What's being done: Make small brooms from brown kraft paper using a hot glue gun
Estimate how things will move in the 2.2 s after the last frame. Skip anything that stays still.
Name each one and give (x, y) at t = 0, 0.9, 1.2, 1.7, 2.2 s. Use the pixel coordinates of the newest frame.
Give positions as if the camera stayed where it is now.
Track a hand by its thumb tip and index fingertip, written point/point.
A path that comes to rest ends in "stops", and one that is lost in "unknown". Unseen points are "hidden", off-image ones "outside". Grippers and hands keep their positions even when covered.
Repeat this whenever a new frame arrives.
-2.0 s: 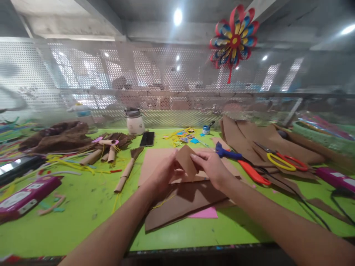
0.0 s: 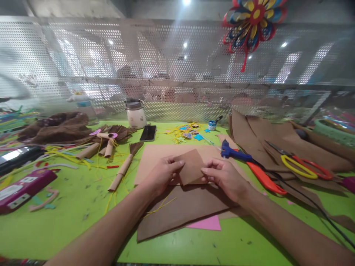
small brown kraft paper square: (191, 167) (194, 175) (196, 177) (195, 180) (196, 180)
left hand: (189, 164)/(192, 161) (188, 165)/(195, 166) (181, 154)/(194, 166) (193, 167)/(196, 166) (194, 169)/(195, 166)
right hand: (201, 170)/(205, 170) (204, 161)/(204, 169) (202, 167)/(204, 170) stops

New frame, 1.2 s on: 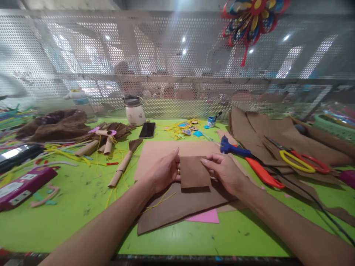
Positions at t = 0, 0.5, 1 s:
left hand: (180, 150)/(193, 162) (192, 163)/(195, 162) (193, 165)/(194, 161)

